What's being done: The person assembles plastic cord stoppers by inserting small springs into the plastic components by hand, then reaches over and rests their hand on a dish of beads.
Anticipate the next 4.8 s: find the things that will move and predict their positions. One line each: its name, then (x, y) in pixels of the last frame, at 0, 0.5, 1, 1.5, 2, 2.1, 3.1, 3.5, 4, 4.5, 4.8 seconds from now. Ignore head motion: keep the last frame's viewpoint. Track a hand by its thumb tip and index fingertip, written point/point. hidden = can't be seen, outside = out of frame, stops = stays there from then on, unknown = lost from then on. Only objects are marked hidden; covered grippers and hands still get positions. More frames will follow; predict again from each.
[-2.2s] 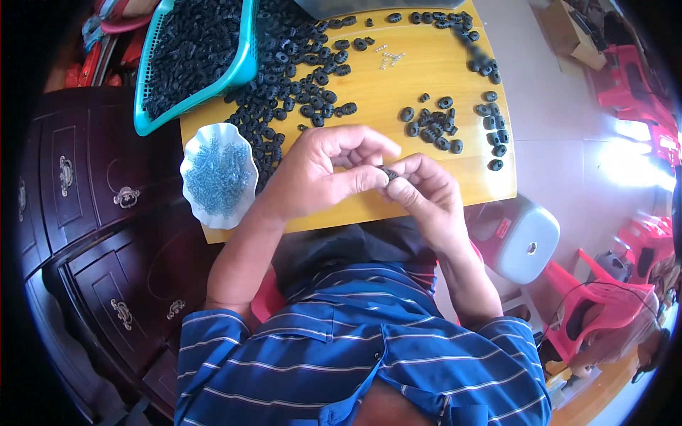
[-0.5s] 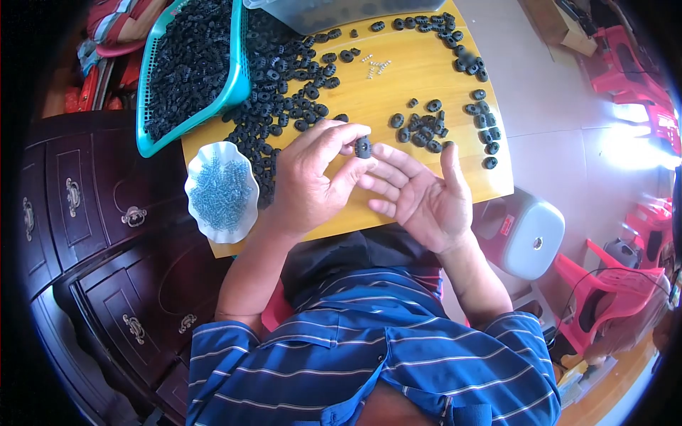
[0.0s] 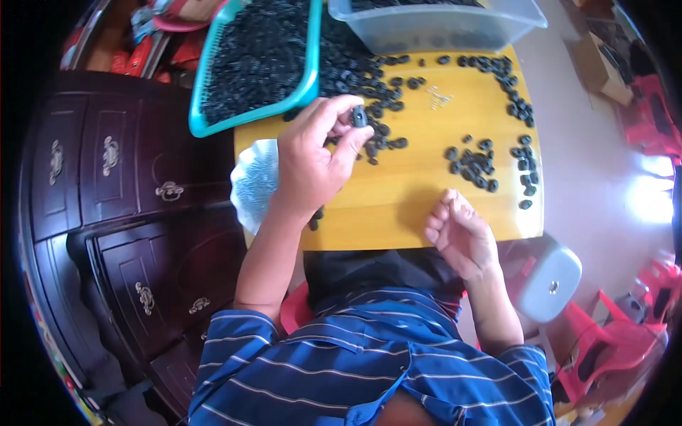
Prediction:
black oval cord stopper: (452, 153) (452, 153) (451, 165) (449, 179) (449, 202) (450, 201) (468, 186) (462, 192) (444, 202) stops
small black plastic plunger: (467, 138) (467, 138) (467, 138) (467, 138) (467, 138) (467, 138) (467, 138) (467, 138) (467, 138) (467, 137) (457, 153)
left hand: (366, 130)/(360, 106) (282, 81)/(270, 53) (449, 165)/(458, 147) (449, 191)/(450, 174) (430, 122)/(432, 106) (435, 111)/(432, 100) (453, 169)/(456, 164) (455, 186)/(462, 182) (457, 156)/(462, 148) (467, 138)/(469, 133) (450, 145)/(452, 140)
right hand: (465, 199)/(448, 200) (449, 205)/(441, 203) (447, 206)/(437, 207) (465, 193)/(450, 184) (463, 195)/(442, 189) (464, 195)/(441, 189) (471, 192)/(467, 178) (466, 198)/(460, 185) (455, 203)/(444, 195) unknown

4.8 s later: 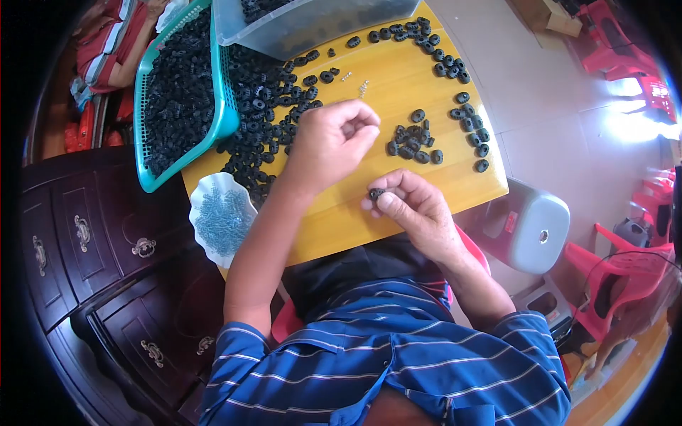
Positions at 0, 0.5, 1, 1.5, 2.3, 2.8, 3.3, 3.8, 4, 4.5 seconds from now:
small black plastic plunger: (386, 135) (365, 180) (370, 189) hidden hidden hidden hidden hidden hidden hidden
left hand: (372, 130)/(373, 125) (357, 179)/(360, 173) (361, 189)/(366, 181) (361, 195)/(362, 193) (377, 193)/(383, 166) (380, 196)/(386, 174) (362, 194)/(367, 169) (173, 124)/(152, 101) (263, 132)/(262, 119) (322, 137)/(321, 133)
right hand: (383, 196)/(372, 191) (386, 194)/(374, 185) (382, 197)/(374, 186) (375, 203)/(375, 195) (396, 185)/(379, 180) (396, 187)/(384, 184) (389, 191)/(376, 188) (383, 193)/(372, 192) stops

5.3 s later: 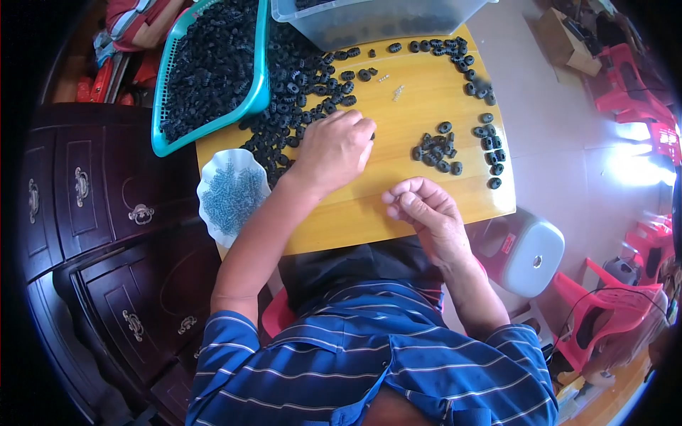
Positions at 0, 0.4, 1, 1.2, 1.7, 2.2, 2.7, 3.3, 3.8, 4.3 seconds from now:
black oval cord stopper: (372, 136) (392, 190) (387, 248) (386, 301) (359, 301) (356, 297) (356, 297) (355, 298) (349, 296) (350, 294)
left hand: (366, 142)/(368, 130) (385, 199)/(395, 183) (362, 289)/(365, 288) (374, 319)/(376, 317) (352, 307)/(353, 305) (350, 301)/(349, 298) (355, 306)/(354, 303) (356, 304)/(353, 301) (348, 296)/(350, 290) (347, 295)/(349, 287)
right hand: (407, 195)/(396, 192) (409, 192)/(396, 186) (397, 239)/(385, 237) (398, 275)/(386, 271) (370, 288)/(361, 282) (363, 287)/(357, 281) (360, 298)/(355, 291) (364, 290)/(355, 283) (349, 164)/(351, 150) (353, 154)/(360, 144)

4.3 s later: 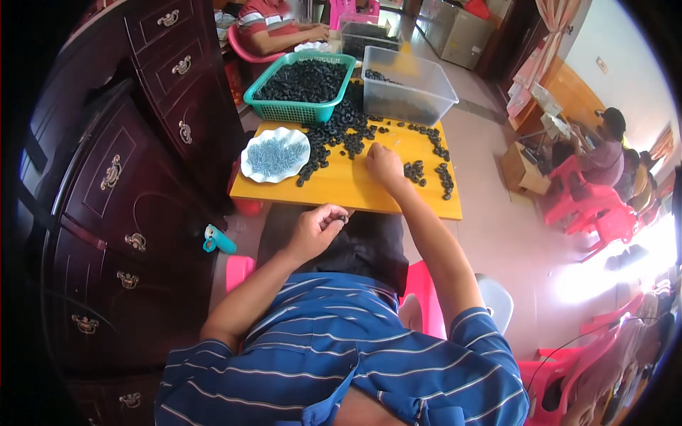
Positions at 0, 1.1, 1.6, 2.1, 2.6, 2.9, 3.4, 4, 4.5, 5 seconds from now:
black oval cord stopper: (344, 219) (346, 220) (347, 218) (346, 224) (345, 224) (342, 221) (353, 215) hidden hidden (366, 140)
left hand: (341, 222)/(345, 215) (341, 224)/(346, 215) (342, 221)/(343, 215) (342, 225)/(343, 219) (341, 226)/(341, 222) (340, 224)/(339, 220) (350, 219)/(353, 204) (370, 196)/(388, 178) (380, 171)/(395, 151) (365, 145)/(369, 132)
right hand: (368, 156)/(372, 155) (357, 210)/(353, 209) (355, 216)/(350, 214) (353, 219)/(351, 220) (352, 222)/(353, 222) (346, 222)/(347, 222) (360, 211)/(349, 216) (385, 191)/(372, 184) (391, 168)/(387, 163) (389, 145)/(369, 145)

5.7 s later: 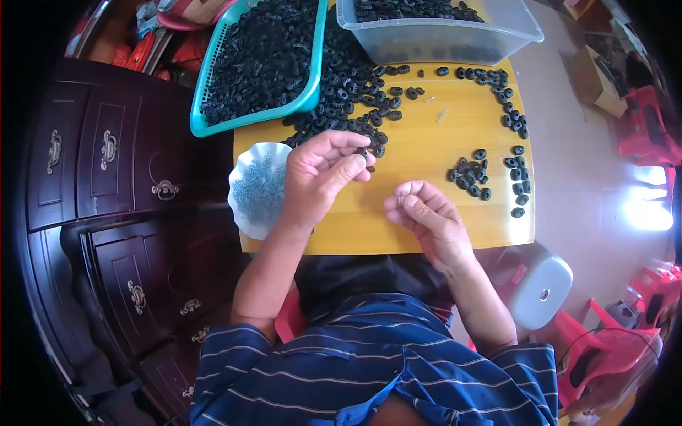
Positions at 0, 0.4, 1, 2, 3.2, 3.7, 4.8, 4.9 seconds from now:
black oval cord stopper: (480, 154) (480, 154) (480, 154) hidden (429, 182) (432, 190) (434, 197) (434, 197)
small metal spring: (429, 99) (429, 99) hidden hidden (405, 189) hidden hidden hidden
left hand: (362, 159)/(366, 142) (276, 70)/(268, 39) (434, 107)/(438, 96) (401, 200)/(401, 197) (397, 191)/(401, 183) (421, 193)/(428, 171) (428, 98)/(427, 90) (426, 97)/(424, 93)
right hand: (412, 196)/(400, 191) (396, 207)/(387, 205) (379, 225)/(374, 221) (479, 152)/(488, 150) (438, 176)/(426, 175) (442, 185)/(429, 182) (448, 188)/(436, 188) (447, 188)/(435, 188)

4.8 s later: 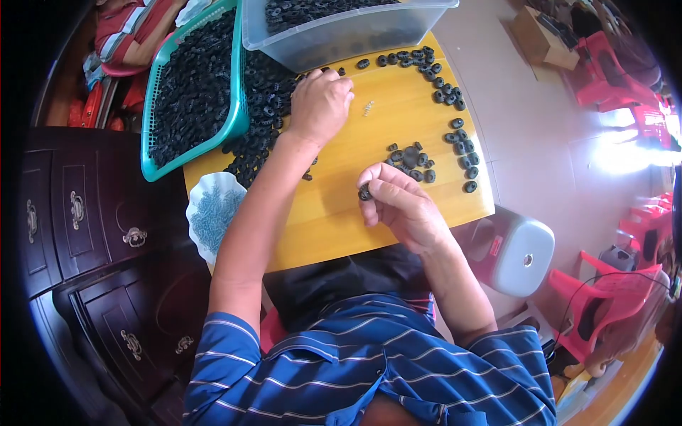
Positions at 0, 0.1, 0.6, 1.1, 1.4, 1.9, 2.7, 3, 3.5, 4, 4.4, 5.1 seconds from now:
black oval cord stopper: (364, 193) (365, 193) (367, 188) (368, 188) (366, 175) (359, 184) (357, 188) (357, 182) (364, 176) (363, 180) (358, 184) (296, 151)
small black plastic plunger: hidden hidden (363, 150) (354, 164) (349, 172) (350, 185) (348, 190) hidden hidden hidden hidden hidden
left hand: (350, 94)/(348, 87) (348, 93)/(345, 90) (356, 140)/(365, 140) (354, 171)/(359, 165) (341, 173)/(344, 167) (344, 181)/(345, 177) (344, 190)/(346, 187) (346, 186)/(348, 173) (358, 186)/(358, 156) (357, 185)/(358, 167) (349, 190)/(355, 167) (299, 162)/(299, 136)
right hand: (375, 181)/(363, 183) (374, 181)/(362, 183) (378, 175)/(363, 179) (378, 174)/(365, 181) (375, 175)/(367, 167) (366, 186)/(359, 176) (359, 190)/(357, 186) (360, 186)/(355, 177) (379, 173)/(363, 174) (378, 176)/(364, 177) (372, 179)/(361, 182) (363, 183)/(346, 179)

